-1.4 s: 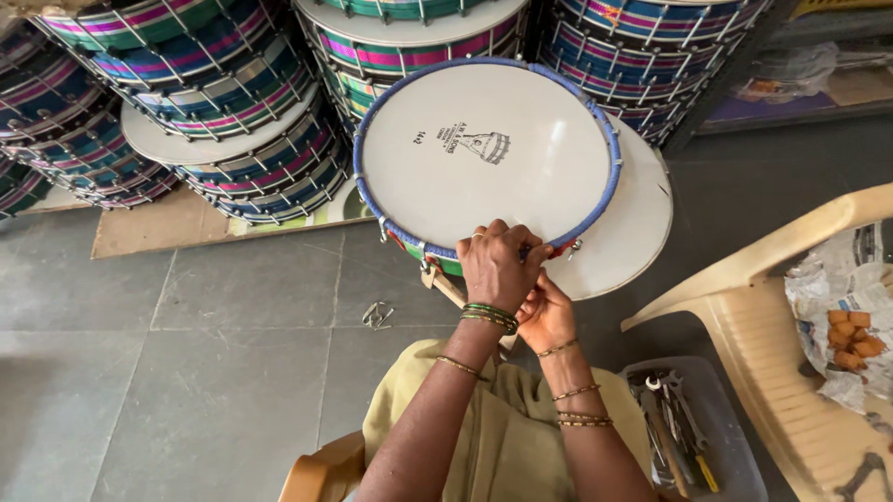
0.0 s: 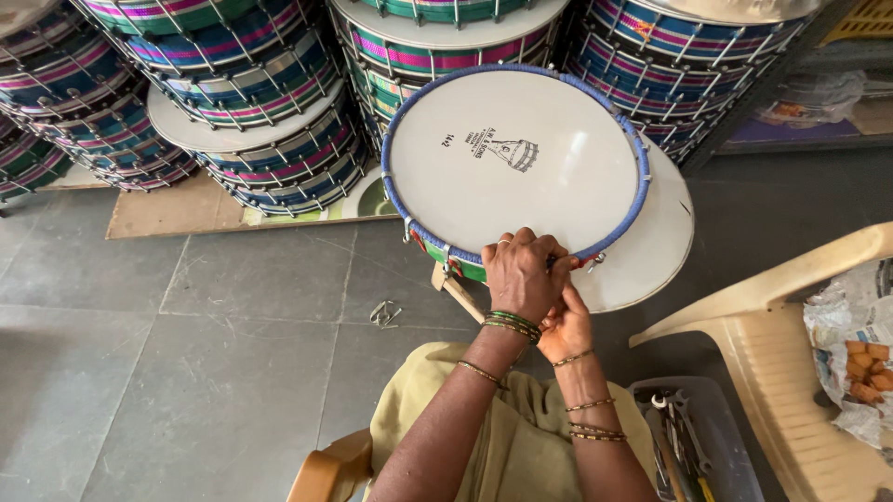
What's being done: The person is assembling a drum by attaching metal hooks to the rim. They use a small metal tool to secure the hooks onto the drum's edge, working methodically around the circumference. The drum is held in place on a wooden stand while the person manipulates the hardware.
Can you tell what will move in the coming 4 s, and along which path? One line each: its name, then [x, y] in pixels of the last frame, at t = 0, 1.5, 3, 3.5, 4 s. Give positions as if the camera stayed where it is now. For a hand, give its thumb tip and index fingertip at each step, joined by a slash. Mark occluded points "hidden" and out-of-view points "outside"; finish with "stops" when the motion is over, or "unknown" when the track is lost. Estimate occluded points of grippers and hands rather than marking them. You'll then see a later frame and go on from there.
blue-rimmed drum with white head: [515, 167] [531, 177] stops
metal tension hook: hidden [526, 289] [565, 286] [566, 275] [561, 274]
left hand: [572, 261]/[560, 263] [541, 264]/[523, 266] [561, 282]/[580, 277] [565, 289]/[577, 270] [569, 277]/[565, 269]
right hand: [568, 276]/[557, 286] [567, 303]/[550, 312] [549, 294]/[561, 288] [565, 287]/[567, 281] [554, 301]/[551, 295]

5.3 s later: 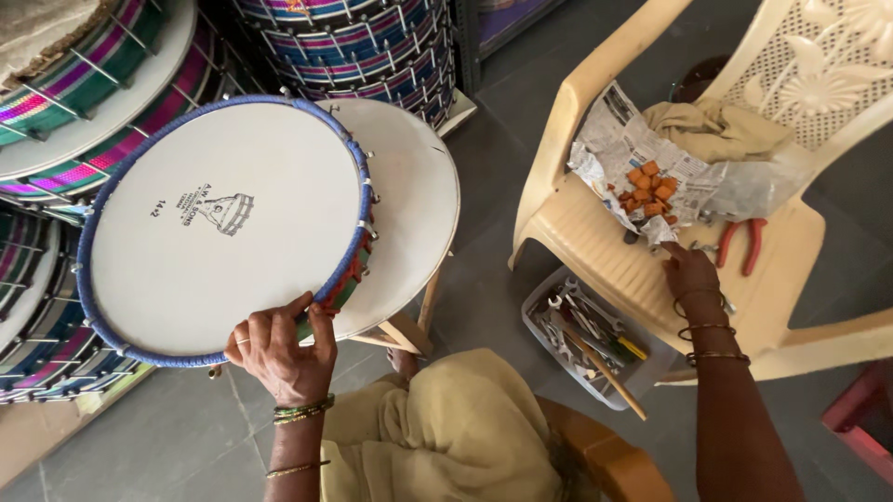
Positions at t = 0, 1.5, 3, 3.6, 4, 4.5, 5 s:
blue-rimmed drum with white head: [226, 230] [200, 252] [192, 244] stops
right hand: [664, 260]/[660, 244] [587, 231]/[595, 231] [359, 308]/[351, 298] [358, 307]/[351, 305] [360, 299]/[350, 302] [358, 296]/[345, 310] [359, 297]/[356, 317]

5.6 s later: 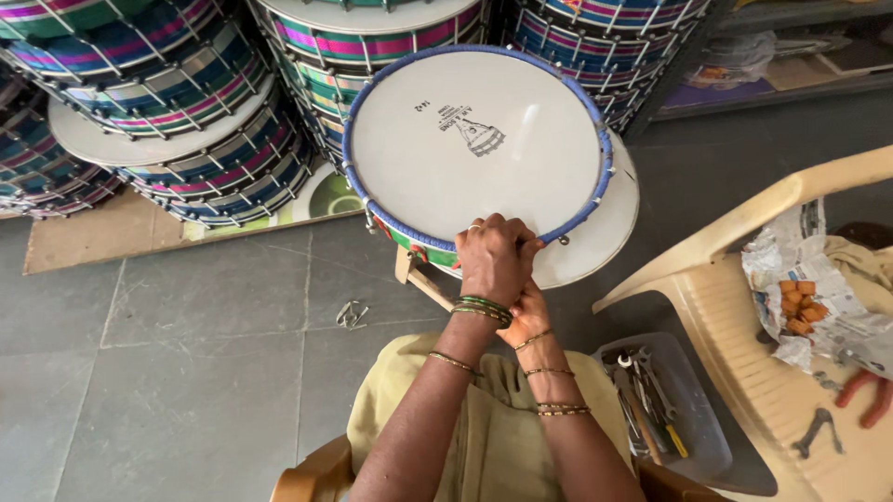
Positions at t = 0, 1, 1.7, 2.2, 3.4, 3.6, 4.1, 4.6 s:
right hand: [521, 265]/[516, 275] [518, 267]/[525, 267] [517, 269]/[507, 257] [522, 264]/[508, 250] [525, 267]/[507, 252] [527, 265]/[512, 249] [512, 271]/[521, 268] [511, 271]/[517, 267]

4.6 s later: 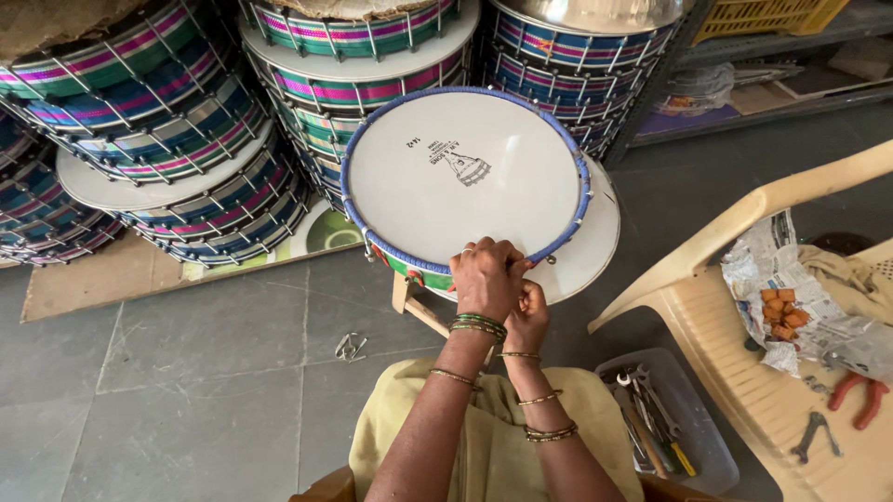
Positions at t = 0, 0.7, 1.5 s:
right hand: [505, 289]/[511, 286] [515, 284]/[497, 272] [518, 294]/[516, 287]

